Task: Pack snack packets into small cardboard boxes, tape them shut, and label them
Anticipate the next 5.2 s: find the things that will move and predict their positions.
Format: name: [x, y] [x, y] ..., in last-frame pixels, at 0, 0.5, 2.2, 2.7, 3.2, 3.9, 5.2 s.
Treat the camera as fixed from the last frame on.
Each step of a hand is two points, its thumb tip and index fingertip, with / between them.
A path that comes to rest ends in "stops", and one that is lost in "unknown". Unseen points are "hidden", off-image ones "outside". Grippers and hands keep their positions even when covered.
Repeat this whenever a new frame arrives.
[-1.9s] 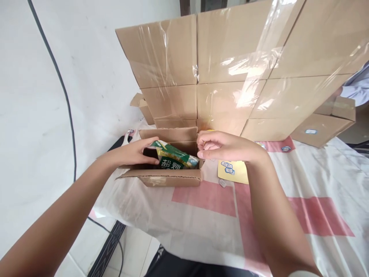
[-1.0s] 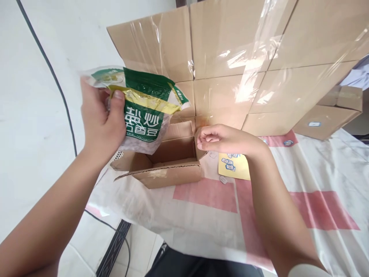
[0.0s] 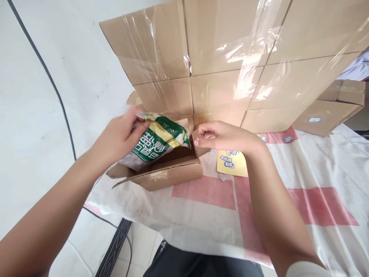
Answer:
green snack packet: [152, 142] [171, 154] [163, 161] [163, 161] [163, 161] hidden hidden
left hand: [146, 123]/[143, 120] [174, 143]/[171, 145] [163, 135]/[168, 138] [115, 182]/[136, 161] unknown
right hand: [195, 144]/[204, 145] [195, 143]/[205, 144] [190, 131]/[180, 118] [177, 143]/[186, 116] [179, 133]/[183, 132] [183, 126]/[182, 132] [175, 147]/[172, 139]

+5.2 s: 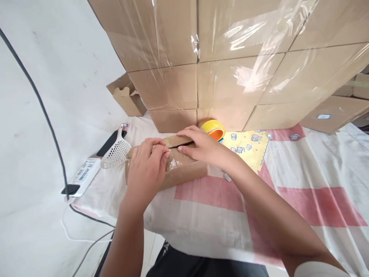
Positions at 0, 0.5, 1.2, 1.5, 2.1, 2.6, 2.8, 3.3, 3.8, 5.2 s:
small long cardboard box: [168, 162] [167, 163] [165, 165] [164, 169] [164, 164] [159, 165] [161, 159] [163, 157] [169, 159] [169, 159]
crumpled scrap of clear tape: [172, 162] [166, 164] [167, 173] [169, 180] [163, 171] [166, 176] [196, 196] [166, 179] [152, 190] [131, 189]
left hand: [167, 153]/[169, 156] [168, 179]/[173, 181] [177, 193]/[181, 194] [180, 202]/[186, 203] [172, 181]/[170, 172] [173, 186]/[183, 180] [196, 205]/[206, 205] [168, 182]/[163, 175] [164, 189]/[123, 165] [143, 188]/[132, 185]
right hand: [180, 147]/[175, 138] [181, 143]/[177, 136] [179, 138]/[179, 136] [178, 139]/[179, 138] [168, 156]/[169, 159] [164, 157]/[165, 156] [159, 150]/[163, 148] [161, 151]/[157, 154] [166, 178]/[170, 191] [144, 199]/[142, 211]

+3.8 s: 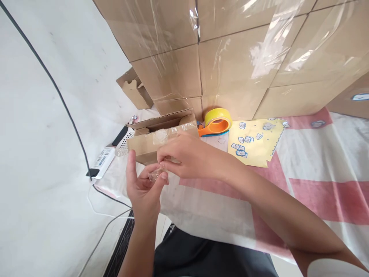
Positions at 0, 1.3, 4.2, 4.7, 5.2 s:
crumpled scrap of clear tape: [157, 175] [137, 175] hidden [144, 186] outside
left hand: [165, 172]/[128, 150] [146, 171]/[136, 167] [199, 196]/[176, 165] [121, 196]/[127, 159] [193, 175]/[200, 172]
right hand: [165, 162]/[169, 173] [143, 178]/[142, 188] [179, 127]/[174, 110] [153, 187]/[165, 192] outside

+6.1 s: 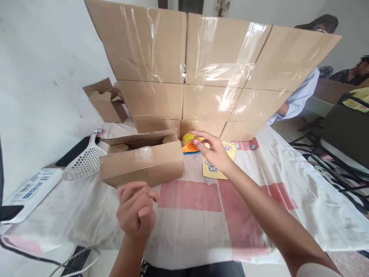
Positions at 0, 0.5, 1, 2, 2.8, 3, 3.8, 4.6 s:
small long cardboard box: [144, 160] [146, 160] [149, 160] [154, 163] [145, 161] stops
orange tape dispenser with yellow roll: [191, 143] [191, 143] [191, 143] [203, 138] [231, 122] [228, 117] [234, 116] [248, 114]
left hand: [140, 202]/[146, 207] [151, 170]/[151, 158] [154, 163]/[143, 146] [155, 162]/[148, 146] [213, 149]/[212, 148] [215, 147]/[218, 150] [226, 149]/[227, 158] [230, 166]/[230, 175]
right hand: [194, 140]/[189, 133] [173, 140]/[164, 141] [174, 140]/[166, 141] [204, 131]/[203, 138] [236, 109]/[225, 117] [227, 110]/[222, 118] [234, 102]/[229, 110] [245, 101]/[244, 110]

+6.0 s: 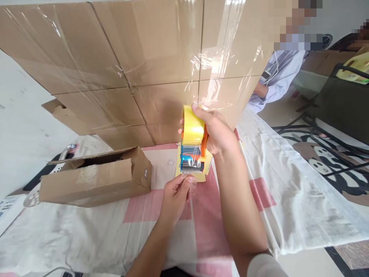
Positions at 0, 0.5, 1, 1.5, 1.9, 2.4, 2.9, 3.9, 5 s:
small long cardboard box: [95, 178] [95, 178] [95, 178] [95, 178] [95, 178] [95, 178] [95, 178] [97, 182] [110, 179]
orange tape dispenser with yellow roll: [194, 138] [171, 148] [150, 156] [151, 154] [162, 136] [155, 147] [154, 151] stops
strip of clear tape: [190, 177] [178, 188] [159, 183] [155, 182] [150, 178] [122, 190] [108, 187] [60, 194] [96, 170]
left hand: [191, 176]/[195, 187] [173, 183]/[174, 197] [147, 181]/[157, 184] [149, 179]/[159, 182] [146, 175]/[155, 181] [114, 183]/[129, 188] [99, 182]/[116, 186] [29, 180]/[54, 164] [83, 180]/[75, 163]
right hand: [192, 95]/[187, 116] [161, 119]/[159, 131] [146, 136]/[150, 146] [150, 134]/[148, 143] [169, 124]/[168, 123] [155, 145]/[153, 143] [146, 147]/[152, 140] [61, 181]/[74, 191] [96, 166]/[102, 165]

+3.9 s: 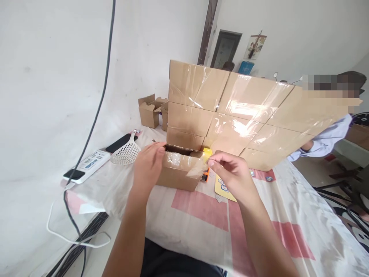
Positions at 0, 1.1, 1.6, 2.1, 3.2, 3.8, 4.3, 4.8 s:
small long cardboard box: [176, 167] [175, 168] [175, 167] [174, 166] [170, 165] [168, 164] stops
strip of clear tape: [199, 167] [175, 158] stops
left hand: [163, 150]/[168, 145] [172, 161]/[172, 148] [179, 171]/[181, 164] [180, 174]/[178, 168] [176, 175]/[175, 168] [173, 177]/[171, 167] unknown
right hand: [210, 161]/[210, 169] [177, 156]/[178, 156] [180, 152]/[185, 148] [178, 154]/[186, 159] [229, 179]/[225, 177] [226, 190]/[222, 189] [234, 189]/[231, 183] [231, 197]/[231, 195]

